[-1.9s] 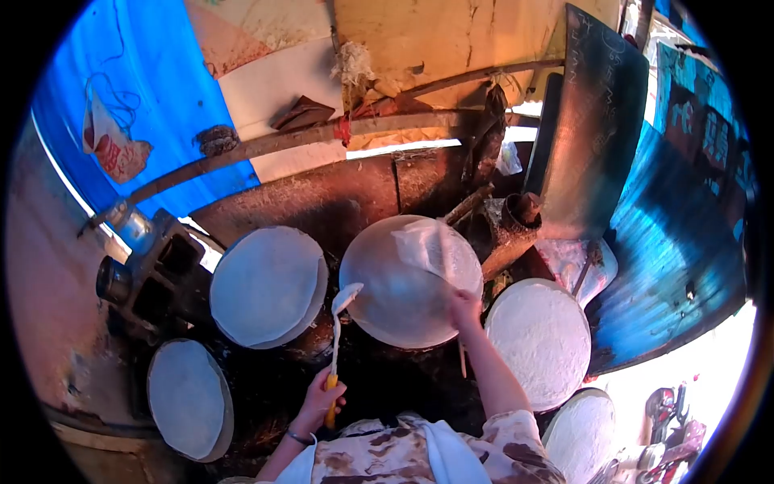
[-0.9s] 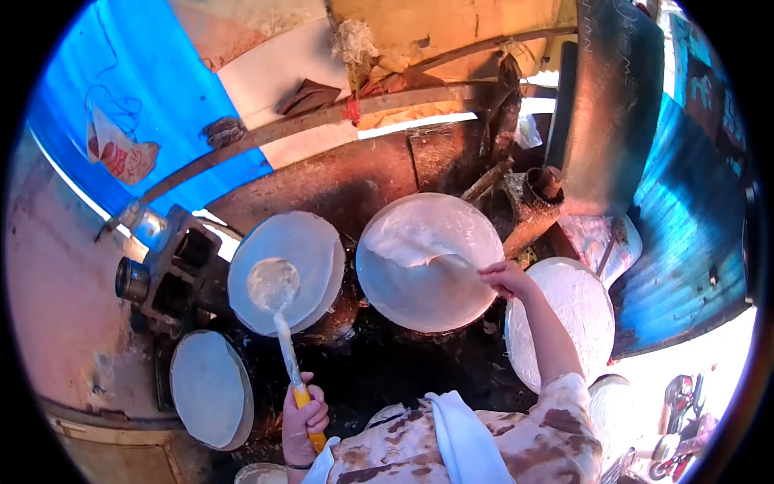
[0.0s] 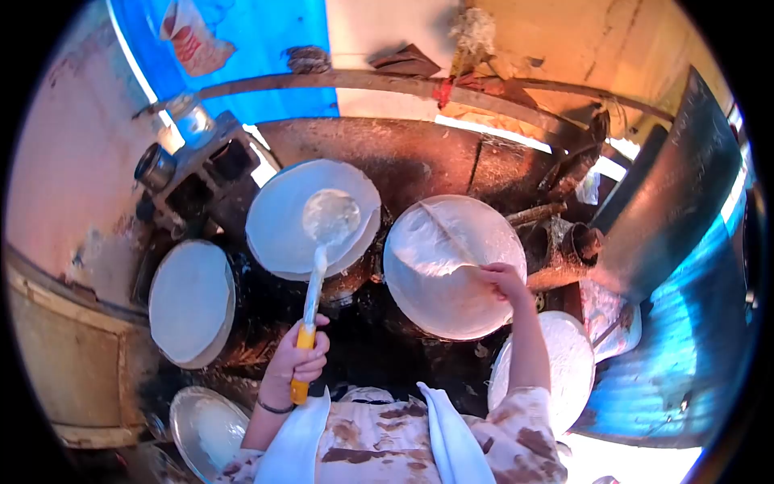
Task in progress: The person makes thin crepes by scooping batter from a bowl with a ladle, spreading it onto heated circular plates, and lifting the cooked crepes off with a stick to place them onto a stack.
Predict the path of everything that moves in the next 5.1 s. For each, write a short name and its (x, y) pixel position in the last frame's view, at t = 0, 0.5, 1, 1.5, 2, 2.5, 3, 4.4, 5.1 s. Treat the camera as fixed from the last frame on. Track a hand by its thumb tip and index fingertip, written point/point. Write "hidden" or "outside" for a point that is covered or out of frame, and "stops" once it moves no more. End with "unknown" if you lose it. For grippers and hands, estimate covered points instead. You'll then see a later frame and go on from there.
metal ladle with yellow handle: (314, 288) (334, 293) (322, 313) (256, 355) (250, 362) (286, 357) (316, 368) (422, 329) (319, 316)
long flat wooden spreading stick: (460, 248) (436, 262) (450, 290) (371, 320) (403, 345) (455, 375) (448, 354) (429, 346) (415, 328)
left hand: (314, 352)/(322, 318) (336, 356)/(343, 323) (319, 361)/(327, 334) (260, 400)/(267, 374) (254, 408)/(264, 384) (282, 400)/(293, 377) (307, 406)/(321, 385) (422, 347)/(410, 350) (304, 341)/(319, 341)
right hand: (482, 280)/(479, 274) (472, 282)/(469, 278) (476, 314)/(473, 308) (368, 316)/(367, 314) (410, 361)/(408, 354) (457, 384)/(462, 374) (442, 347)/(428, 349) (439, 355)/(431, 346) (415, 339)/(423, 322)

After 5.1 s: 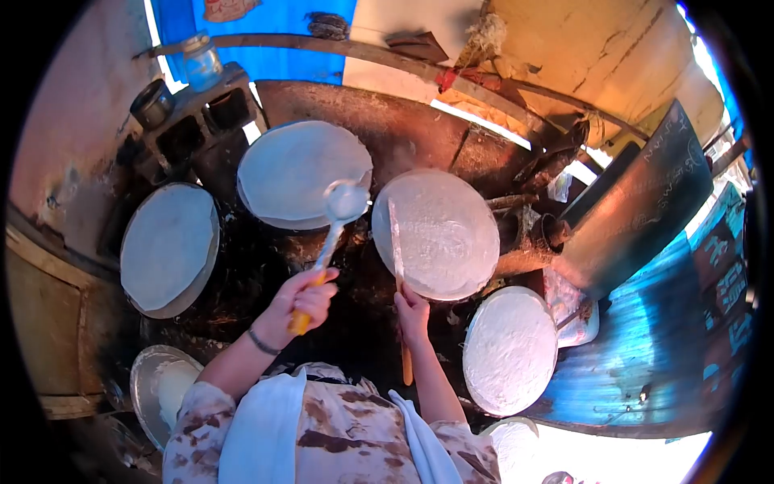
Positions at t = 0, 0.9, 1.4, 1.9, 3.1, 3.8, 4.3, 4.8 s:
metal ladle with yellow handle: (328, 250) (249, 298) (428, 308) (423, 299) (149, 309) (185, 289) (322, 344) (479, 452)
long flat wooden spreading stick: (400, 284) (391, 290) (452, 355) (462, 348) (228, 180) (489, 173) (574, 418) outside
thin round cooked crepe: (302, 172) (302, 172) (302, 172) (302, 172) (297, 167) (380, 217) (516, 439) outside
left hand: (308, 276)/(324, 276) (250, 333)/(258, 325) (418, 344)/(419, 331) (416, 332)/(424, 326) (166, 346)/(167, 334) (193, 323)/(198, 313) (299, 370)/(314, 367) (449, 461)/(464, 464)
right hand: (401, 295)/(408, 280) (399, 316)/(407, 301) (446, 356)/(450, 347) (457, 356)/(457, 343) (239, 199)/(252, 193) (443, 235)/(443, 240) (565, 449)/(562, 448) outside

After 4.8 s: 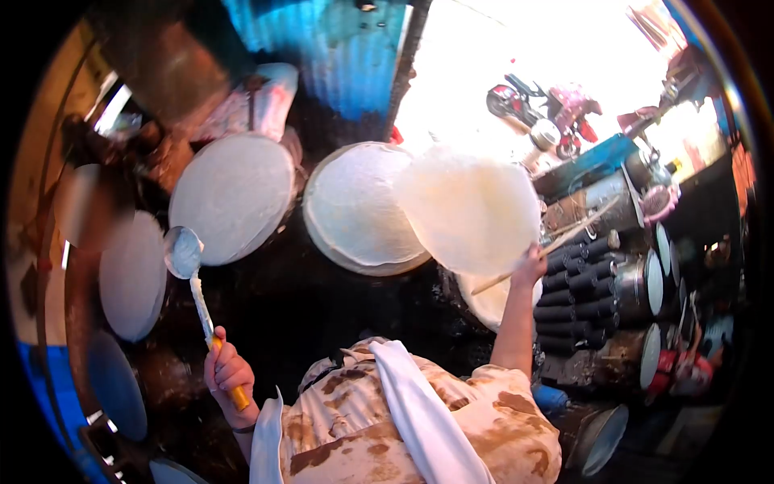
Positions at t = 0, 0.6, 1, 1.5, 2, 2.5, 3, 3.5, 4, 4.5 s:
metal ladle with yellow handle: (203, 315) (235, 311) (215, 478) outside outside outside outside outside outside (91, 394)
long flat wooden spreading stick: (550, 247) (489, 349) (478, 230) (238, 439) (294, 478) outside outside outside (122, 436) (122, 379)
thin round cooked crepe: (469, 214) (497, 269) (494, 264) hidden hidden hidden hidden hidden hidden hidden
left hand: (208, 350)/(212, 335) (244, 333)/(255, 313) outside/(236, 475) outside outside outside outside outside outside/(129, 481) (101, 403)/(95, 395)
right hand: (531, 253)/(527, 255) (508, 334)/(506, 339) (448, 240)/(445, 249) (271, 444)/(279, 440) (302, 474)/(298, 473) outside outside outside (138, 436)/(124, 433) (123, 386)/(120, 376)

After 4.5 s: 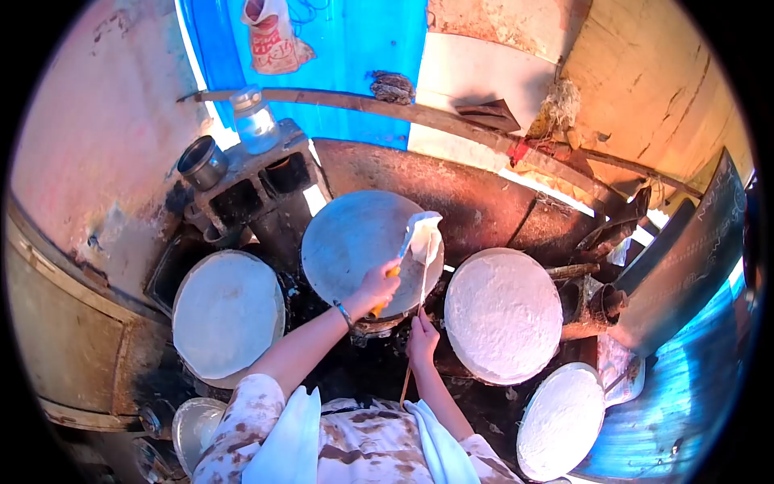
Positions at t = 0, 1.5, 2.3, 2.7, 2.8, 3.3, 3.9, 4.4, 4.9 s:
metal ladle with yellow handle: (403, 252) (271, 310) (191, 326) (212, 317) (213, 316) (218, 311) (238, 308) (231, 336) (203, 401)
long flat wooden spreading stick: (420, 309) (387, 269) (375, 268) (386, 268) (404, 256) (404, 244) (357, 260) (371, 292) (330, 336)
left hand: (395, 274)/(398, 254) (275, 345)/(281, 325) (221, 372)/(212, 347) (231, 375)/(228, 343) (230, 374)/(228, 342) (236, 369)/(236, 336) (254, 363)/(255, 333) (243, 389)/(245, 358) (224, 445)/(221, 418)
right hand: (414, 312)/(420, 301) (386, 262)/(389, 260) (403, 276)/(398, 274) (412, 275)/(407, 273) (421, 268)/(417, 266) (412, 250)/(410, 247) (392, 260)/(390, 262) (393, 292)/(389, 287) (326, 335)/(325, 338)

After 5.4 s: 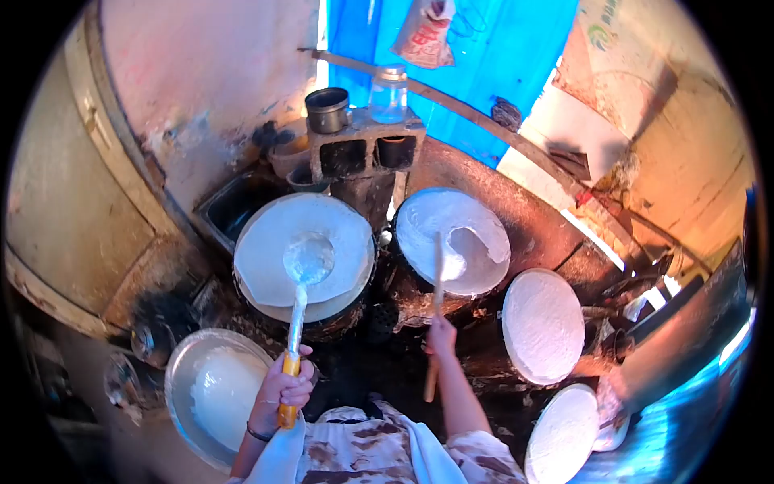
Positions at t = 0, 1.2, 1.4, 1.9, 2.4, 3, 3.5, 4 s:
metal ladle with yellow handle: (296, 323) (373, 304) (371, 306) (379, 295) (441, 260) (422, 240) (403, 257) (254, 335)
long flat wooden spreading stick: (437, 312) (478, 305) (456, 301) (471, 284) (468, 313) (472, 253) (500, 268) (444, 284)
left hand: (300, 378)/(306, 349) (361, 348)/(374, 328) (363, 351)/(374, 329) (367, 340)/(381, 319) (461, 279)/(449, 274) (430, 248)/(435, 249) (389, 278)/(401, 279) (254, 364)/(260, 357)
right hand: (432, 312)/(428, 314) (487, 278)/(481, 279) (462, 289)/(459, 287) (479, 294)/(475, 289) (467, 320)/(462, 314) (465, 275)/(474, 262) (491, 271)/(494, 266) (457, 298)/(457, 287)

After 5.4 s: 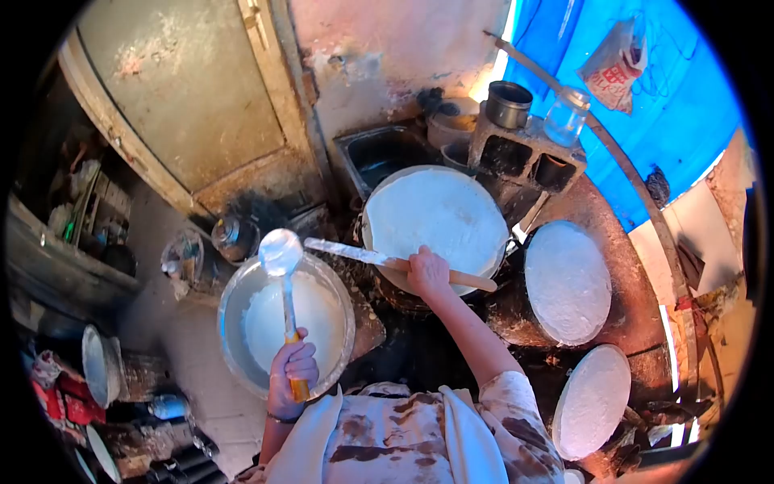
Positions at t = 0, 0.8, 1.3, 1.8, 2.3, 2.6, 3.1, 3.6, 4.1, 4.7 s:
metal ladle with yellow handle: (289, 312) (433, 342) outside hidden hidden outside (317, 455) outside outside outside
long flat wooden spreading stick: (397, 264) (494, 436) hidden outside outside outside outside outside outside outside
thin round cooked crepe: (435, 224) (474, 434) outside outside outside hidden hidden hidden hidden hidden
left hand: (295, 343)/(298, 332) (404, 365)/(415, 364) outside unknown
right hand: (414, 262)/(416, 261) (495, 466)/(499, 460) unknown

